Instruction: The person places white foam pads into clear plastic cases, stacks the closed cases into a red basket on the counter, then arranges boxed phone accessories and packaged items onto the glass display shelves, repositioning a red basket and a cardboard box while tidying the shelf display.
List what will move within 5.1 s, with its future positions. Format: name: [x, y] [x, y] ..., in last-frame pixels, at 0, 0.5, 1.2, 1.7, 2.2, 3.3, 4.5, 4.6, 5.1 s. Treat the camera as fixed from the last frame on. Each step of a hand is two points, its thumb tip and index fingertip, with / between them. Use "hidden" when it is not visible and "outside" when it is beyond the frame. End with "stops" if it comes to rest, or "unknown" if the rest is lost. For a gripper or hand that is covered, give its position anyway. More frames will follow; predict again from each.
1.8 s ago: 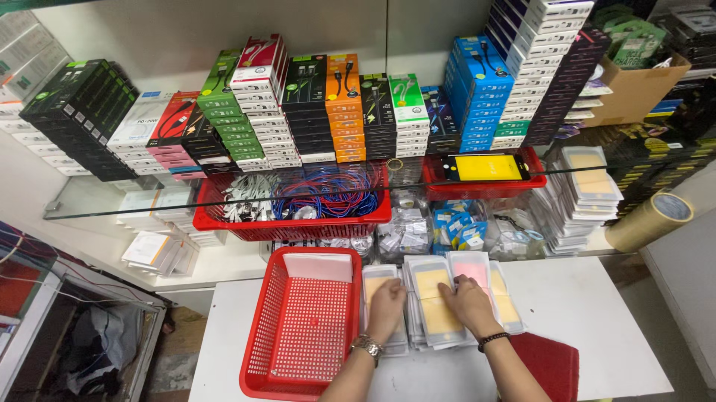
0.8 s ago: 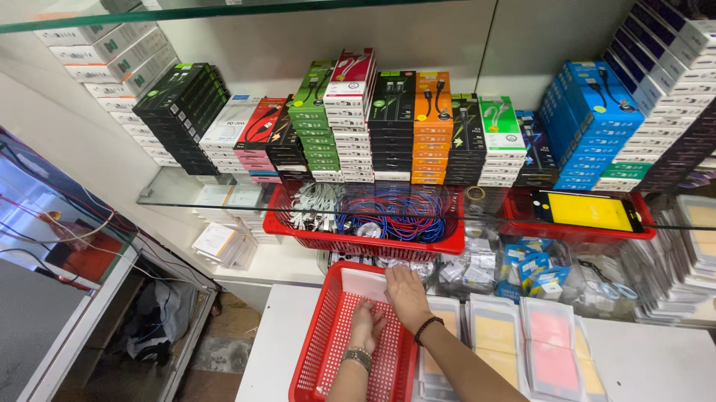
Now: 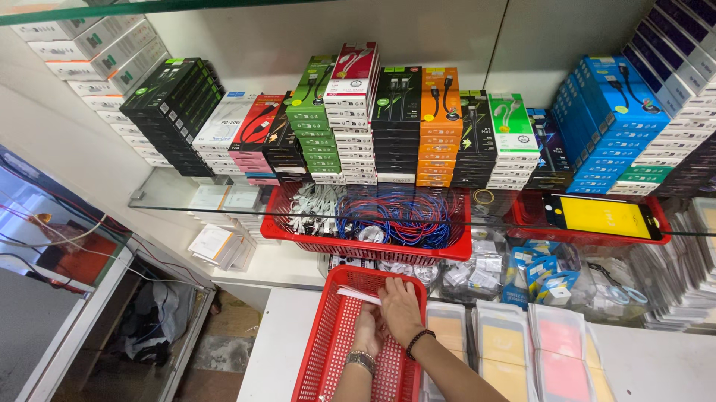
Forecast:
thin bundle of white foam pads: [362, 296] [408, 280] [433, 272] [434, 290] [435, 305] [410, 333] [425, 330] [434, 321] [406, 350]
rubber band: hidden [491, 193] [489, 191] [452, 271] [450, 277] [442, 293] [423, 326] [432, 319] [406, 343]
left hand: [372, 301]/[378, 293] [399, 270]/[407, 266] [426, 260]/[434, 250] [419, 274]/[437, 266] [422, 289]/[434, 279] [401, 317]/[413, 305] [422, 331]/[401, 300] [406, 329]/[392, 306] [390, 340]/[396, 338]
right hand: [382, 302]/[383, 290] [489, 210]/[491, 201] [494, 184]/[492, 189] [467, 252]/[458, 262] [448, 274]/[448, 281] [460, 281]/[454, 272] [441, 316]/[435, 315] [449, 309]/[445, 308] [418, 328]/[412, 321]

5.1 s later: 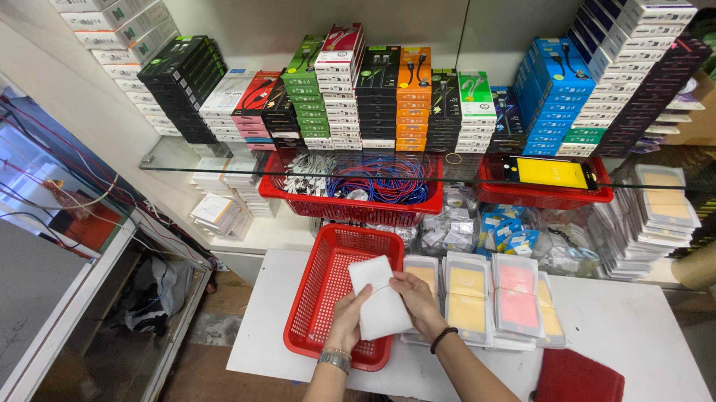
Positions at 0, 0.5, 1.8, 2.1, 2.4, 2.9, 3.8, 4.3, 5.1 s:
thin bundle of white foam pads: [379, 296] [355, 258] [367, 255] [367, 255] [367, 257] [354, 274] [344, 287] [408, 205] [412, 185]
rubber band: [379, 289] [351, 252] [368, 255] [368, 255] [368, 254] [355, 273] [345, 288] hidden hidden
bundle of clear cases with yellow pads: [467, 296] [467, 296] [462, 272] [422, 257] [409, 243] [364, 241] [355, 254] stops
left hand: [367, 289]/[374, 289] [355, 257]/[356, 255] [451, 282]/[436, 257] [398, 269]/[399, 256] [362, 260]/[369, 263] [349, 281]/[349, 284] [331, 291]/[319, 290] [377, 210]/[372, 208] [428, 252]/[426, 249]
right hand: [392, 280]/[388, 276] [444, 263]/[444, 256] [462, 289]/[482, 263] [433, 275]/[439, 254] [415, 252]/[427, 238] [380, 250]/[378, 235] [350, 274]/[353, 264] [416, 201]/[427, 200] [477, 260]/[488, 257]

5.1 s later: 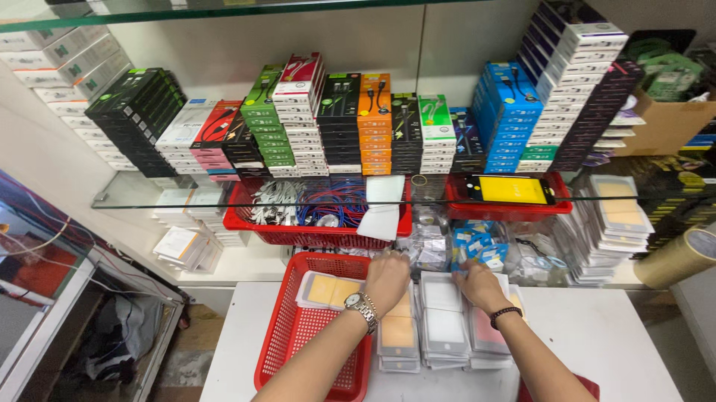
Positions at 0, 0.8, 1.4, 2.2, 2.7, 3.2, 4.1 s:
bundle of clear cases with yellow pads: [397, 318] [396, 313] [405, 288] [352, 289] [333, 283] stops
bundle of clear cases with yellow pads: hidden hidden hidden [399, 334] [399, 334] [399, 321] [394, 284]
left hand: [404, 272]/[402, 268] [400, 303]/[373, 296] [409, 302]/[399, 287] [322, 272]/[303, 260] [330, 283]/[329, 281] [379, 293]/[373, 277] [325, 306]/[333, 308]
right hand: [453, 274]/[463, 270] [395, 288]/[408, 288] [420, 281]/[411, 286] [380, 288]/[377, 287] [392, 273]/[393, 264] [384, 329]/[404, 299] [396, 284]/[395, 250]

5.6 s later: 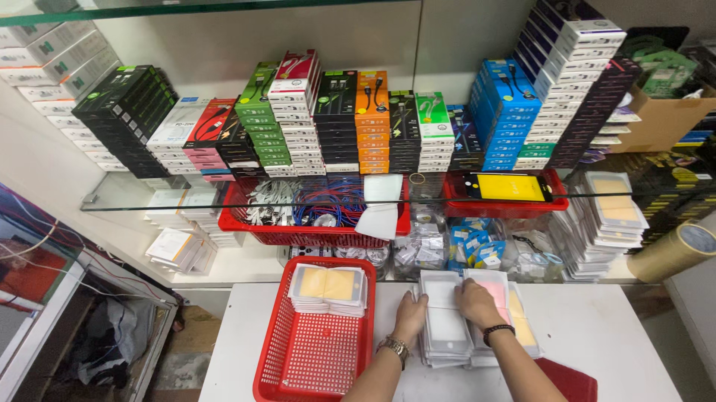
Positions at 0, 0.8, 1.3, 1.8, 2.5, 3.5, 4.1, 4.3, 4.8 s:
bundle of clear cases with white pads: [444, 309] [341, 314] [318, 330] [318, 330] [318, 330] hidden hidden hidden hidden
bundle of clear cases with white pads: hidden [440, 310] [440, 315] [433, 320] [356, 310] [323, 332] [323, 332] [323, 332] hidden
bundle of clear cases with lilac pads: hidden hidden hidden hidden [435, 311] [436, 325] [422, 298] [427, 296] [320, 317]
left hand: [426, 294]/[413, 289] [335, 311]/[327, 311] [351, 303]/[317, 299] [425, 311]/[412, 311] [342, 309]/[337, 308] [429, 311]/[416, 313] [419, 314]/[402, 284] [426, 316]/[408, 285] [310, 309]/[305, 316]
right hand: [455, 283]/[463, 281] [368, 291]/[366, 280] [441, 274]/[447, 272] [442, 300]/[448, 297] [360, 303]/[359, 282] [436, 308]/[445, 303] [445, 295]/[443, 278] [441, 294]/[441, 289] [335, 313]/[333, 294]

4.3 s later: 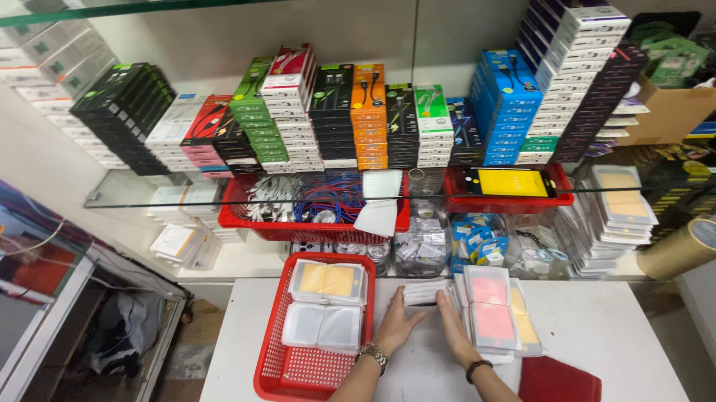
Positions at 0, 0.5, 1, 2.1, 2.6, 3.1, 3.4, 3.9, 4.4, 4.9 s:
bundle of clear cases with lilac pads: [425, 294] [316, 315] stops
bundle of clear cases with pink pads: [490, 306] [490, 306] [490, 306] [422, 289] [376, 295] [309, 344] [309, 346] [309, 361] stops
left hand: [425, 313]/[407, 282] [309, 305]/[305, 311] [375, 276]/[339, 270] [420, 312]/[408, 278] [365, 288]/[359, 277] [300, 337]/[292, 357] [306, 340]/[298, 367] [369, 296]/[326, 285] [468, 312]/[464, 323] [470, 317]/[448, 314]
right hand: [440, 291]/[442, 285] [332, 310]/[332, 290] [391, 273]/[393, 254] [426, 311]/[437, 282] [389, 292]/[389, 271] [316, 338]/[319, 325] [330, 348]/[317, 332] [366, 327]/[368, 318] [470, 318]/[492, 300] [469, 318]/[479, 312]

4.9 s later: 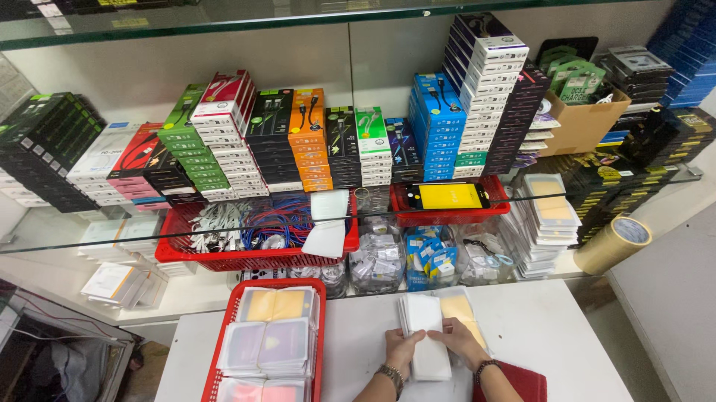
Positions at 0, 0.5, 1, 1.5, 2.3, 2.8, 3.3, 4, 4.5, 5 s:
thick bundle of white foam pads: [425, 336] [345, 320] [261, 390] outside [255, 395] stops
bundle of clear cases with yellow pads: [461, 316] [461, 316] [461, 316] [461, 316] [440, 321] [299, 306] [267, 296] stops
left hand: [426, 330]/[407, 329] [338, 305]/[324, 296] [208, 363]/[196, 359] [267, 354]/[242, 331] [397, 331]/[390, 309] [288, 290]/[279, 281] [279, 326]/[265, 300] [289, 314]/[282, 289] [338, 306]/[334, 281] [431, 279]/[419, 259]
right hand: [426, 330]/[436, 323] [350, 311]/[354, 280] [264, 384]/[253, 350] [285, 372]/[275, 354] [425, 338]/[456, 302] [315, 343]/[315, 285] [297, 303]/[296, 272] [297, 290]/[301, 269] [353, 299]/[347, 297] [433, 273]/[426, 269]

